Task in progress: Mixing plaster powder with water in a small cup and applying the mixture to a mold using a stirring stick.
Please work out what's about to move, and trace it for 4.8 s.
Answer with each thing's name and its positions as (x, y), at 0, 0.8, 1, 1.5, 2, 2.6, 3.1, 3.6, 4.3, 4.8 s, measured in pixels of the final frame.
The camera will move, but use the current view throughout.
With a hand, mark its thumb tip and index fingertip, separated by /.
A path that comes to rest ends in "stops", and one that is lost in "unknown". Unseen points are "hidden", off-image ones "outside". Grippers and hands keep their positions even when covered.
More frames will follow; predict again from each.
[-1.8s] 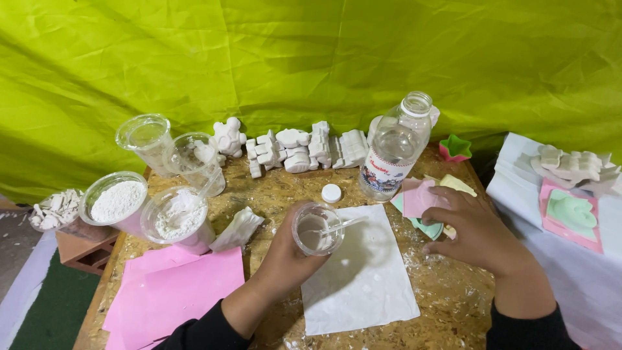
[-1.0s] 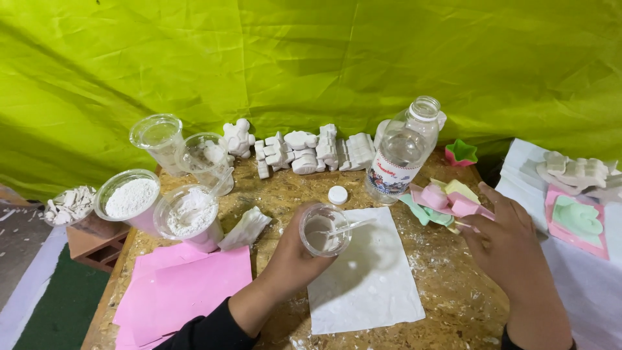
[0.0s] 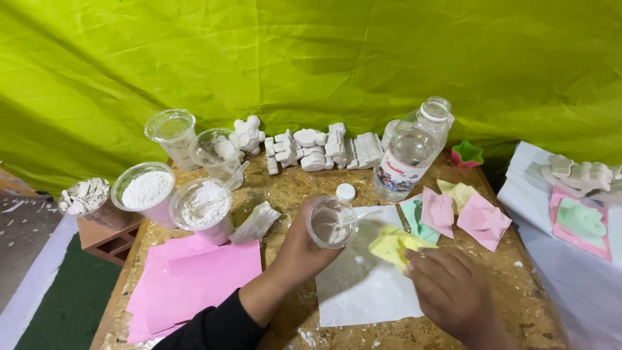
small clear plastic mixing cup: (331, 223) (350, 242) (348, 245) (343, 236) (330, 220) (330, 220) (325, 217) (316, 214) (341, 232) (341, 240)
clear plastic stirring stick: (357, 219) (366, 248) (369, 253) (330, 235) (330, 235) (330, 235) (330, 235) (330, 235) (330, 235) (349, 271)
yellow seahorse mold: (398, 247) (364, 278) (364, 278) (364, 278) (363, 274) (366, 279) (370, 213) (375, 210) (340, 285) (340, 285)
left hand: (351, 239)/(336, 203) (361, 260)/(358, 223) (360, 258)/(356, 225) (356, 249)/(348, 215) (346, 237)/(333, 199) (346, 236)/(333, 199) (342, 230)/(326, 196) (334, 225)/(316, 191) (349, 247)/(343, 210) (352, 244)/(343, 215)
right hand: (414, 273)/(411, 270) (371, 260)/(367, 237) (366, 258)/(357, 249) (371, 268)/(368, 231) (363, 261)/(358, 251) (365, 258)/(356, 251) (395, 235)/(388, 231) (396, 223)/(398, 215) (372, 234)/(372, 242) (349, 273)/(341, 263)

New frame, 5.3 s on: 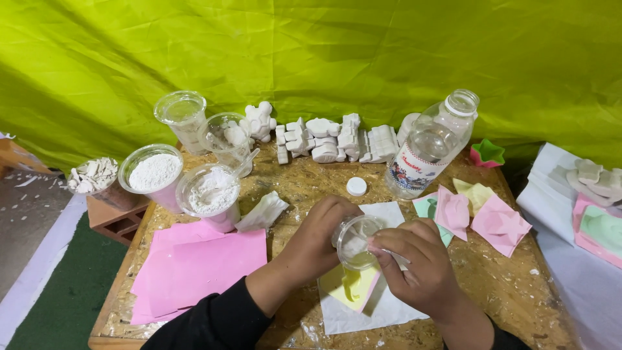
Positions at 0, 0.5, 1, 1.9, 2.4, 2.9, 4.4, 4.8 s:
clear plastic stirring stick: (381, 250) (397, 248) (394, 250) (389, 253) (387, 251) (403, 242) (385, 269) (390, 235)
right hand: (377, 247)/(372, 244) (386, 249)/(383, 243) (370, 251)/(363, 246) (374, 244)/(372, 240) (372, 243)/(370, 241) (393, 240)/(393, 234) (373, 259)/(370, 255) (376, 237)/(384, 215)

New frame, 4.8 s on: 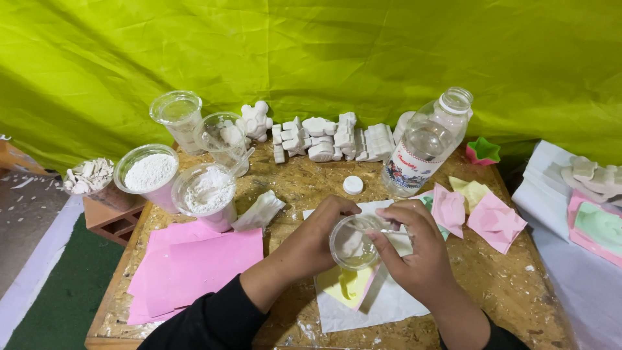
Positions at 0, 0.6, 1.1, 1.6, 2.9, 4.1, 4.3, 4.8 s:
small clear plastic mixing cup: (355, 240) (364, 233) (372, 222) (387, 210) (384, 210) (379, 214) (388, 206) (377, 194)
clear plastic stirring stick: (384, 231) (392, 228) (403, 224) (411, 232) (406, 265) (410, 231) (423, 204) (395, 187)
yellow seahorse mold: (346, 282) (346, 277) (346, 264) (363, 255) (364, 260) (362, 260) (362, 262) (361, 266)
left hand: (361, 248)/(359, 215) (336, 243)/(335, 220) (338, 235)/(337, 240) (345, 224)/(350, 234) (347, 227)/(348, 232) (351, 224)/(349, 231) (345, 227)/(348, 234) (347, 229)/(352, 236)
right hand: (372, 234)/(380, 212) (377, 228)/(384, 226) (383, 215)/(390, 219) (397, 224)/(406, 215) (391, 244)/(405, 237) (392, 224)/(405, 216) (404, 200)/(414, 195) (393, 183)/(399, 175)

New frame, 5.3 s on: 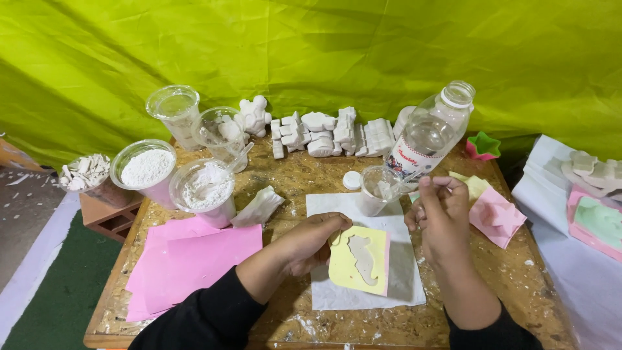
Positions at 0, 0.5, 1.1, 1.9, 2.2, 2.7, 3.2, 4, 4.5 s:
left hand: (341, 223)/(347, 231) (354, 225)/(352, 233) (338, 236)/(343, 236) (331, 239)/(342, 216) (330, 238)/(342, 209) (332, 239)/(340, 201) (332, 241)/(327, 188) (334, 241)/(327, 184) (341, 245)/(336, 186)
right hand: (422, 181)/(434, 178) (387, 265)/(389, 242) (377, 271)/(381, 245) (377, 268)/(383, 238) (377, 268)/(383, 237) (379, 266)/(385, 235) (376, 265)/(383, 236) (376, 267)/(382, 236) (387, 269)/(395, 237)

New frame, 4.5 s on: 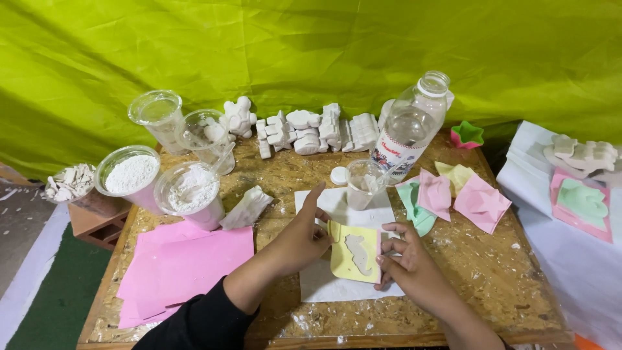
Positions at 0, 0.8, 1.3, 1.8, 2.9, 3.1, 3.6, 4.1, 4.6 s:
pink paper sheet: (196, 270) (196, 270) (196, 270) (196, 270) (196, 270) (187, 265) (343, 184) (443, 245) (384, 314)
left hand: (330, 240)/(323, 182) (329, 231)/(322, 190) (332, 232)/(327, 197) (334, 235)/(328, 200) (343, 229)/(328, 204) (348, 228)/(330, 199) (343, 230)/(333, 203) (337, 233)/(337, 221) (333, 232)/(340, 217)
right hand: (378, 262)/(384, 229) (380, 256)/(387, 229) (378, 258)/(385, 231) (393, 242)/(400, 218) (240, 248)/(238, 232) (228, 245)/(223, 236) (395, 214)/(411, 213) (472, 290)/(470, 267) (433, 320)/(427, 297)

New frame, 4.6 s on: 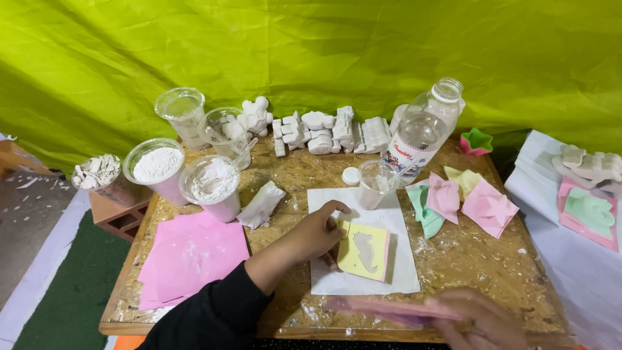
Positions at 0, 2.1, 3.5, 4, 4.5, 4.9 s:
pink paper sheet: (391, 309) (385, 305) (412, 281) (400, 293) (336, 334) (408, 274)
left hand: (343, 230)/(350, 216) (344, 234)/(333, 198) (344, 233)/(343, 219) (344, 237)/(344, 221) stops
right hand: (438, 317)/(433, 294) (422, 312)/(439, 346) (431, 307)/(433, 301) (431, 308)/(436, 320) (427, 324)/(437, 342) (444, 325)/(426, 314)

